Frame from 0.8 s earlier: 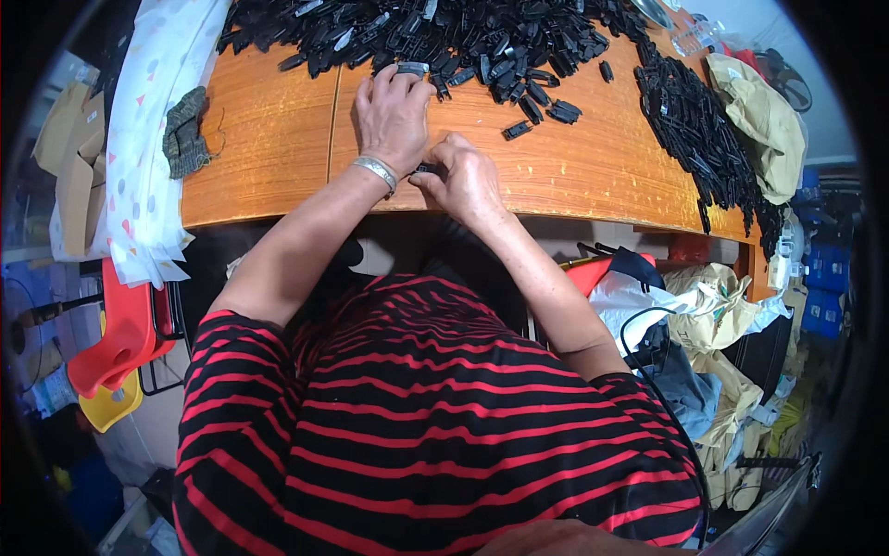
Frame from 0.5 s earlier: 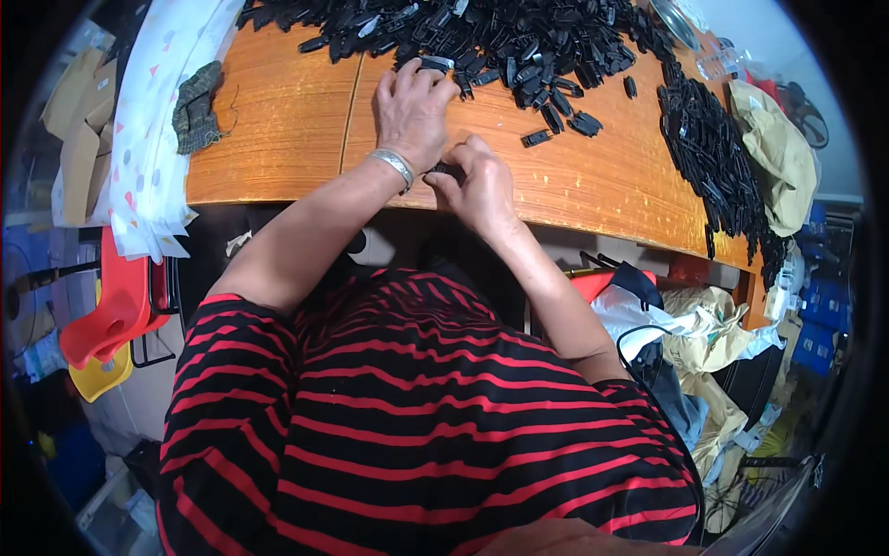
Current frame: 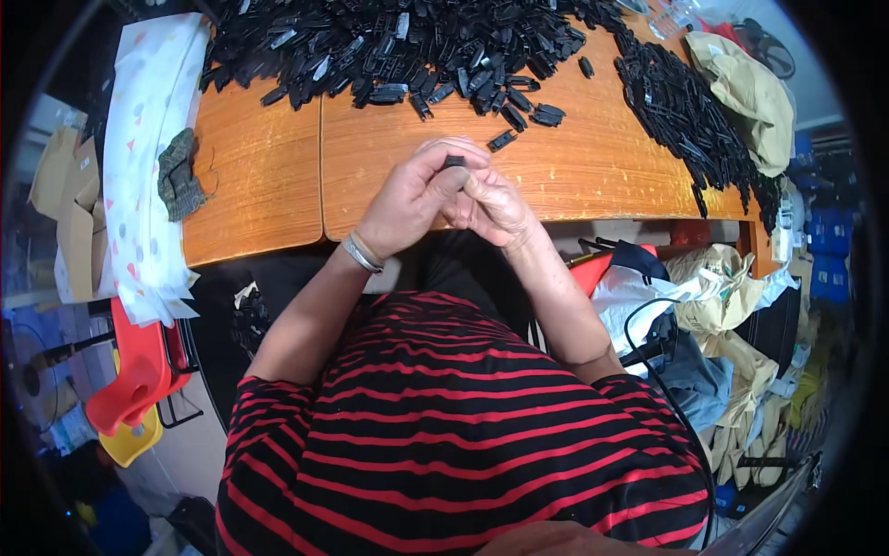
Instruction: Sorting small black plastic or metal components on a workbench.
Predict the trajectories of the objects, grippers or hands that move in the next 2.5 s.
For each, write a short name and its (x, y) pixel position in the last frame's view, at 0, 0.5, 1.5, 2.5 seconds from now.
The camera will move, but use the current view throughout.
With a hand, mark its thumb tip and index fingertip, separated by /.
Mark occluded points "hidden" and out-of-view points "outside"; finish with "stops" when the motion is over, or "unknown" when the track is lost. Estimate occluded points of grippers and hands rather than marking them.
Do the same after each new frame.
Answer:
small black plastic clip: (454, 163) (468, 201) (457, 152) (470, 145)
small black plastic clip: (547, 115) (547, 115) (547, 115) (532, 83)
left hand: (465, 171)/(478, 165) (482, 205)/(479, 192) (449, 165)/(447, 140) (476, 151)/(479, 137)
right hand: (478, 175)/(446, 168) (467, 195)/(436, 168) (465, 162)/(471, 149) (527, 92)/(533, 79)

